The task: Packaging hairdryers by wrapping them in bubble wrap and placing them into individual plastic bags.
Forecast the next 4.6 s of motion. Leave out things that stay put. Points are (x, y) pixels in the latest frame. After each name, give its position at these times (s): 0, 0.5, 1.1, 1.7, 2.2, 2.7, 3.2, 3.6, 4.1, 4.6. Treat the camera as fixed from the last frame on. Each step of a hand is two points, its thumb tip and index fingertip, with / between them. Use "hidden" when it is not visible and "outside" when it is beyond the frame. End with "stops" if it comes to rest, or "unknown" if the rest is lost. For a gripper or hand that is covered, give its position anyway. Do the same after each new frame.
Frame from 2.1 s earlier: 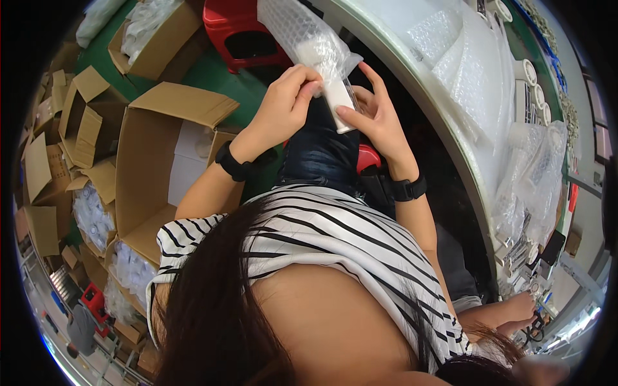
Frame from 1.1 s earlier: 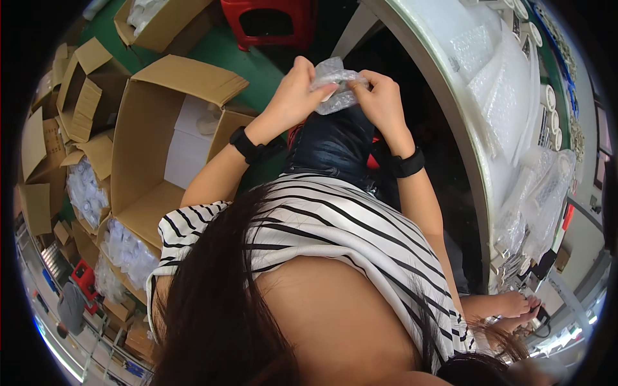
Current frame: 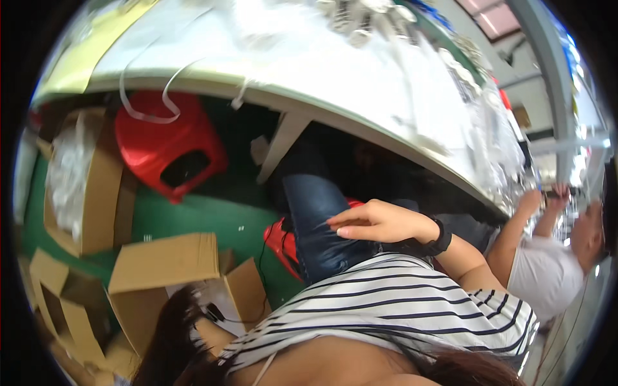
white handheld hairdryer: hidden (453, 73) (428, 55) (513, 64) (473, 145) (408, 234) (391, 217) (369, 232) (399, 191) (395, 208)
bubble wrap bag: hidden (434, 97) (434, 97) (429, 87) (402, 60) (339, 184) (268, 197) (311, 202) (321, 228) (329, 226)
left hand: (180, 294)/(185, 295) (165, 275)/(165, 277) (417, 69)/(388, 61) (441, 65)/(423, 61) (389, 15)/(382, 13) (345, 193)/(335, 169) (278, 191)/(273, 183) (302, 198)/(296, 187) (329, 230)/(318, 211) (343, 189)/(346, 166)
right hand: (348, 231)/(336, 223) (468, 69)/(464, 62) (426, 57)/(436, 49) (538, 58)/(547, 53) (494, 137)/(476, 112) (432, 242)/(396, 204) (415, 221)/(370, 196) (390, 247)/(356, 224) (416, 225)/(404, 171) (421, 235)/(394, 189)

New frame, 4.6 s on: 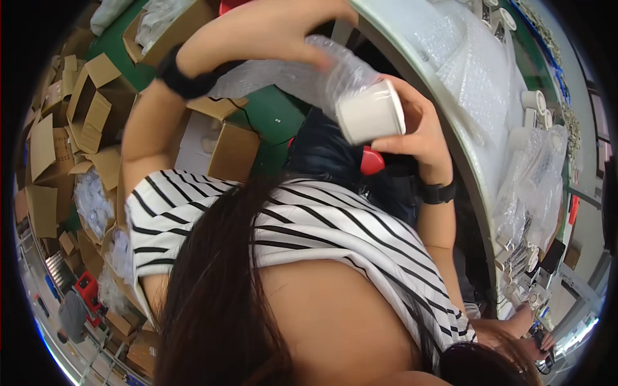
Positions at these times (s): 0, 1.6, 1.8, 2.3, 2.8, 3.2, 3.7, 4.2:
white handheld hairdryer: (373, 114) (356, 86) (366, 104) (352, 99) (333, 122) (330, 155) (335, 133) (344, 86)
bubble wrap bag: (299, 77) (336, 25) (343, 27) (335, 30) (309, 79) (306, 86) (327, 97) (327, 79)
left hand: (324, 52)/(335, 36) (366, 75)/(365, 66) (363, 88)/(371, 80) (324, 89)/(328, 72) (331, 95)/(331, 86) (336, 124)/(337, 120) (317, 121)/(315, 112) (316, 92)/(314, 88)
right hand: (378, 147)/(374, 83) (344, 107)/(379, 55) (343, 103)/(377, 61) (344, 94)/(363, 71) (316, 113)/(337, 86) (317, 140)/(324, 108) (338, 119)/(333, 120) (345, 90)/(347, 82)

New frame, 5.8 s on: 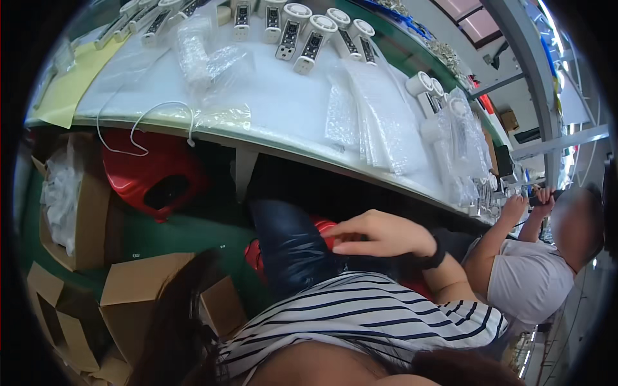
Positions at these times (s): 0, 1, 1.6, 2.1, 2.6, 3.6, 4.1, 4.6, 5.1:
white handheld hairdryer: (365, 41) (365, 41) (365, 41) (365, 41) (365, 41) (350, 33) (406, 3) (450, 44) (374, 125)
bubble wrap bag: (379, 116) (379, 116) (379, 116) (379, 116) (379, 116) (313, 57) (361, 37) (314, 73) (327, 141)
right hand: (343, 248)/(330, 236) (523, 365)/(529, 378) (558, 306)/(572, 316) (471, 124)/(465, 94) (411, 94)/(410, 91) (336, 41)/(345, 52) (387, 9)/(383, 25) (455, 65)/(426, 56) (412, 171)/(380, 155)

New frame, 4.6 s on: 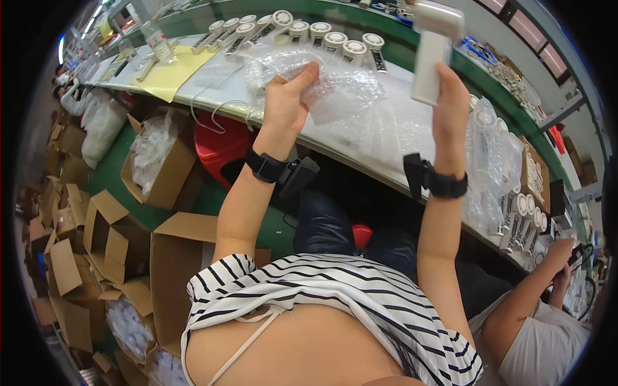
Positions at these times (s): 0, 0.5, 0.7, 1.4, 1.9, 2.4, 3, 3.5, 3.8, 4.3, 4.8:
white handheld hairdryer: (435, 46) (362, 123) (366, 143) (383, 155) (331, 176) (372, 130) (375, 137) (356, 150) (351, 145) (335, 169) (350, 146)
bubble wrap bag: (319, 85) (300, 123) (309, 127) (278, 178) (255, 180) (312, 145) (323, 133) (305, 156) (311, 160) (327, 103) (345, 84)
left hand: (313, 67)/(315, 60) (323, 148)/(326, 130) (301, 118)/(305, 103) (312, 161)/(320, 133) (303, 143)/(315, 110) (341, 152)/(340, 142) (322, 118)/(315, 125) (303, 130)/(288, 139) (306, 132)/(295, 130) (311, 139)/(317, 128) (317, 176)/(327, 165)
right hand: (439, 65)/(422, 63) (383, 158)/(366, 146) (386, 181)/(371, 159) (431, 176)/(418, 140) (375, 199)/(359, 176) (393, 163)/(357, 154) (389, 176)/(380, 160) (373, 192)/(381, 145) (367, 191)/(369, 145) (364, 192)/(347, 143) (347, 175)/(364, 114)

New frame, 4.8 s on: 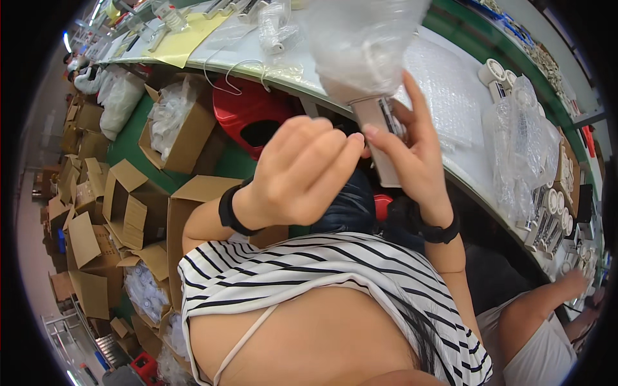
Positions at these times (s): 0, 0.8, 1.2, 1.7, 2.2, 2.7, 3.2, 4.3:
white handheld hairdryer: (372, 108) (383, 117) (383, 113) (308, 157) (289, 170) (270, 167) (218, 185) hidden
bubble wrap bag: (367, 39) (372, 50) (319, 53) (268, 131) (267, 158) (267, 165) (215, 186) hidden
white handheld hairdryer: (372, 19) (372, 19) (372, 19) (372, 19) (372, 19) (372, 19) (372, 19) (395, 13)
left hand: (331, 140)/(341, 127) (327, 97)/(322, 86) (353, 133)/(350, 115) (305, 164)/(305, 151) (277, 172)/(273, 170) (256, 171)/(257, 167) (198, 187)/(198, 184) (243, 242)/(245, 244)
right hand: (367, 141)/(389, 73) (392, 147)/(397, 87) (377, 135)/(386, 92) (315, 145)/(312, 143) (293, 157)/(290, 167) (278, 157)/(285, 164) (239, 161)/(257, 162) outside/(398, 10)

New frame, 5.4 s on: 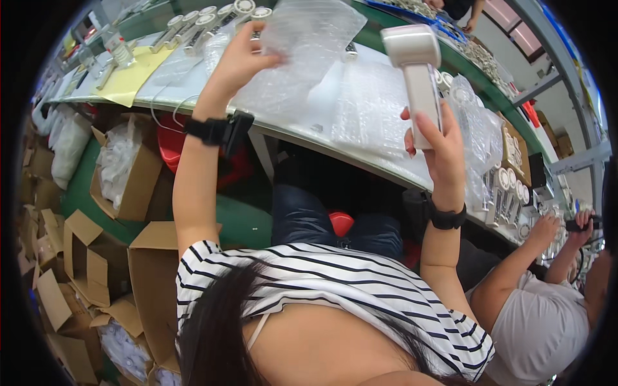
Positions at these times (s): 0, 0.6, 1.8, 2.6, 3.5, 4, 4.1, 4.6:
white handheld hairdryer: (418, 77) (382, 77) (328, 191) (395, 120) (386, 140) (383, 152) (380, 139) (382, 123)
bubble wrap bag: (307, 46) (279, 138) (280, 162) (347, 88) (301, 102) (344, 80) (346, 82) (357, 85)
left hand: (283, 61)/(281, 43) (285, 155)/(289, 112) (297, 167)/(305, 142) (362, 114)/(356, 108) (371, 108)/(373, 99) (373, 121)/(380, 115) (374, 138)/(382, 133) (361, 153)/(367, 145)
right hand: (426, 113)/(414, 95) (377, 139)/(375, 101) (386, 203)/(365, 182) (405, 152)/(388, 138) (379, 173)/(390, 148) (379, 174)/(386, 145) (380, 170)/(382, 145) (391, 152)/(380, 133)

